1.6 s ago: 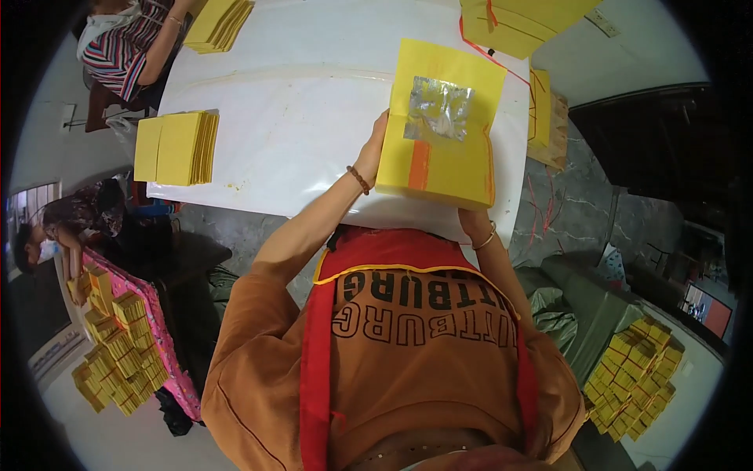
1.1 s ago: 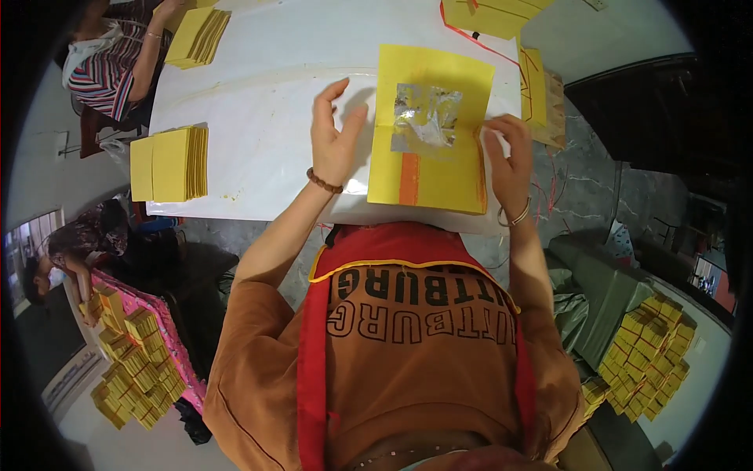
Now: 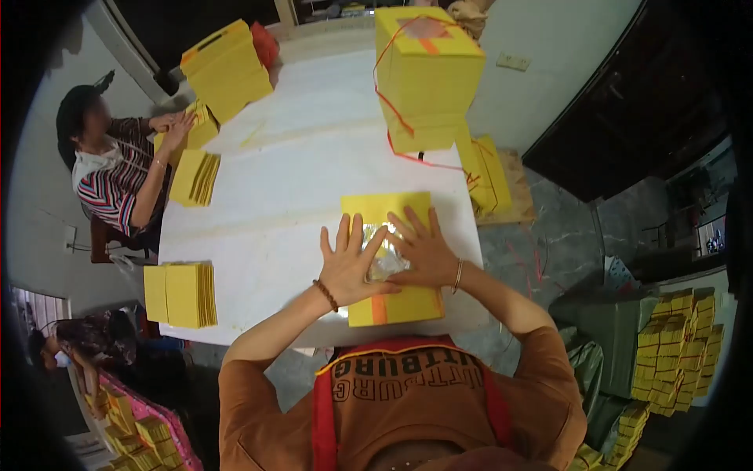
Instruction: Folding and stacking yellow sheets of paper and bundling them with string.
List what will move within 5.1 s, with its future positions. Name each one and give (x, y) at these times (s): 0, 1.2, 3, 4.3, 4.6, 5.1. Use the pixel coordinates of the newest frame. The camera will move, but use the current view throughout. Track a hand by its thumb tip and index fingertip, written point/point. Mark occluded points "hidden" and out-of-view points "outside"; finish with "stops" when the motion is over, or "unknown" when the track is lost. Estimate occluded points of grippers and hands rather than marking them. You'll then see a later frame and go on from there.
red plastic string: (384, 92) (365, 51) (433, 9) (442, 10) (433, 6) (435, 9)
left hand: (396, 287)/(379, 224) (398, 172)/(404, 168) (406, 28)/(402, 5) (399, 12)/(404, 9) (406, 32)/(404, 10) (417, 14)/(403, 18)
right hand: (389, 281)/(384, 233) (424, 26)/(424, 21) (409, 9)/(399, 18) (427, 11)/(416, 6) (419, 9)/(412, 10) (427, 6)/(420, 15)

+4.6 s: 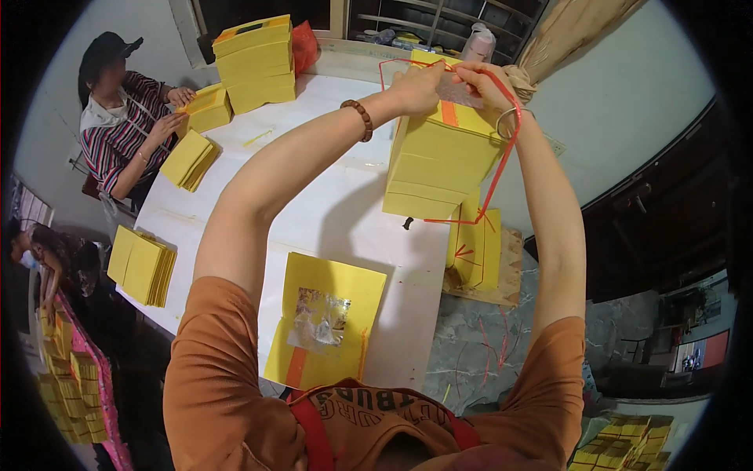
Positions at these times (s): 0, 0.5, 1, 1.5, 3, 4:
red plastic string: (473, 68) (473, 73) (462, 65) (446, 90) (434, 93) (449, 91)
left hand: (434, 89)/(442, 63) (451, 72)/(437, 72) (407, 40)/(406, 33) (382, 96)/(371, 103) (440, 77)/(438, 77) (440, 75)/(449, 72)
right hand: (457, 67)/(449, 66) (467, 66)/(457, 75) (479, 67)/(484, 66) (485, 93)/(491, 102) (433, 86)/(429, 86) (446, 71)/(455, 65)

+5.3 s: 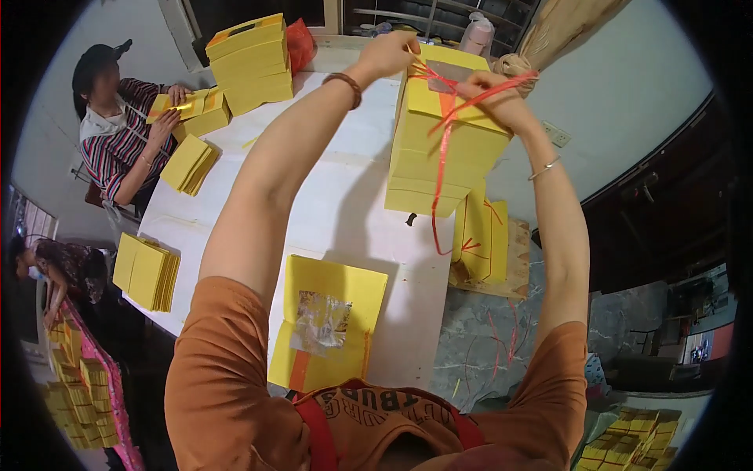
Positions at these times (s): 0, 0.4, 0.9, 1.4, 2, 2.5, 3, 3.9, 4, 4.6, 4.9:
tall stack of folded yellow paper: (445, 139) (452, 143) (462, 157) (461, 146) (418, 223) stops
red plastic string: (452, 89) (435, 232) stops
left hand: (417, 56)/(416, 52) (400, 123)/(405, 142) (407, 139)/(422, 164) (408, 150)/(402, 167) (260, 205)/(286, 208) (284, 292)/(294, 276) (305, 325)/(305, 280) (328, 384)/(350, 366) (328, 385)/(352, 367) (338, 391)/(369, 380) (340, 392)/(368, 386)
right hand: (461, 87)/(466, 91) (495, 162)/(475, 158) (476, 182)/(463, 177) (487, 200)/(478, 198) outside outside outside (347, 308)/(343, 280) (347, 308)/(342, 281) (344, 291)/(337, 261) (343, 293)/(334, 261)

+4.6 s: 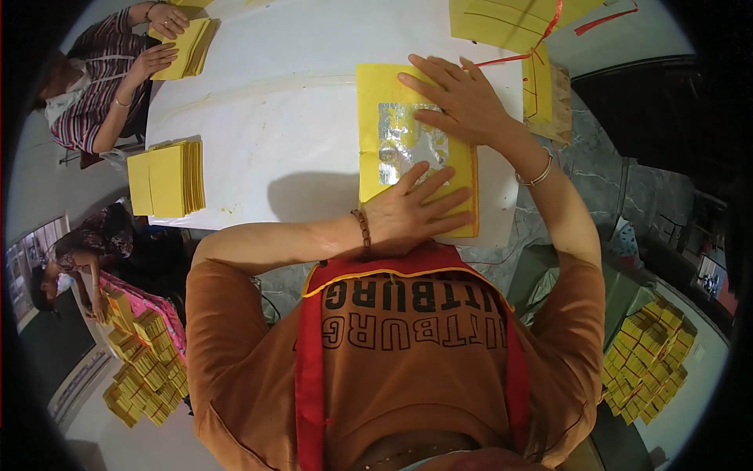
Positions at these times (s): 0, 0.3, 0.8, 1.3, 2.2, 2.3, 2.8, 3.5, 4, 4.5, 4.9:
short stack of yellow foil-patched paper: (416, 148) (416, 148) (416, 148) (416, 148) (416, 144) (413, 145) (412, 167) stops
left hand: (432, 235)/(469, 214) (434, 236)/(467, 222) (443, 241)/(472, 226) (438, 242)/(473, 220) (347, 131)/(371, 121) (347, 132)/(372, 124) (354, 162)/(346, 123) (383, 226)/(379, 217) (379, 215)/(373, 208) (373, 222)/(370, 217) (373, 219)/(369, 214)
right hand: (420, 111)/(406, 76) (419, 113)/(401, 77) (404, 113)/(377, 87) (402, 110)/(379, 85) (501, 142)/(488, 120) (496, 144)/(487, 121) (464, 192)/(464, 152) (431, 235)/(428, 204) stops

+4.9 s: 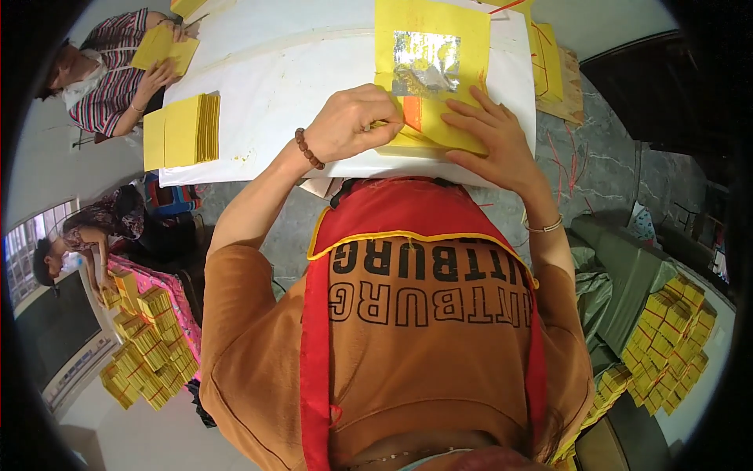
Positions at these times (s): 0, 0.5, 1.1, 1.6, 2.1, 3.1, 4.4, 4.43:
left hand: (393, 127)/(390, 124) (393, 120)/(391, 118) (395, 112)/(396, 109) (397, 117)/(418, 94) (399, 104)/(414, 90) (398, 95)/(399, 92) (393, 75)/(378, 90) (393, 74)/(377, 90)
right hand: (449, 154)/(446, 119) (444, 153)/(444, 118) (477, 122)/(465, 106) (472, 120)/(455, 93) (475, 110)/(452, 89) (475, 111)/(474, 111) (468, 95)/(473, 77) (469, 94)/(473, 77)

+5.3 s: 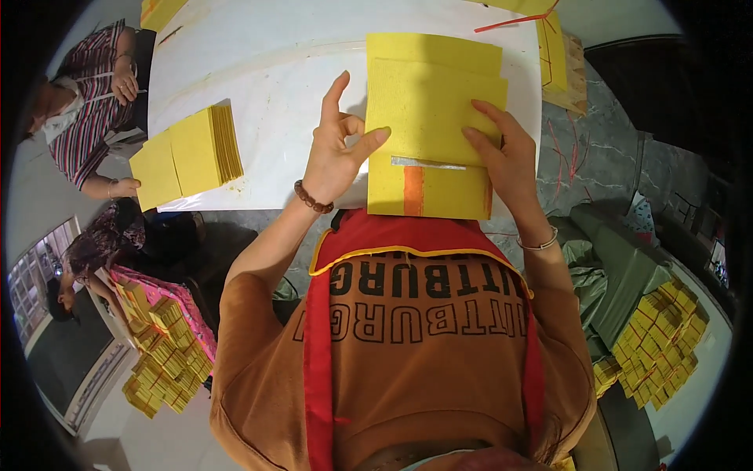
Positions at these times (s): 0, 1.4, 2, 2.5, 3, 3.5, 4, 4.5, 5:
short stack of yellow foil-patched paper: (431, 186) (431, 186) (431, 186) (431, 186) (431, 186) (431, 186) (431, 186) (431, 186) (437, 123)
thin set of yellow paper sheets: (435, 113) (432, 112) (434, 116) (434, 112) (433, 105) (323, 35) (318, 87) (313, 91) (311, 91)
left hand: (386, 138)/(351, 82) (440, 212)/(457, 149) (426, 156)/(442, 108) (424, 162)/(440, 121) (418, 153)/(447, 123) (289, 77)/(300, 44) (336, 105)/(325, 88) (353, 101)/(341, 67) (376, 106)/(381, 88)
right hand: (468, 132)/(474, 105) (439, 193)/(445, 143) (432, 203)/(437, 152) (456, 188)/(448, 150) (483, 154)/(494, 120) (474, 168)/(511, 113) (482, 170)/(498, 122) (495, 163)/(497, 123) (493, 125)/(475, 114)

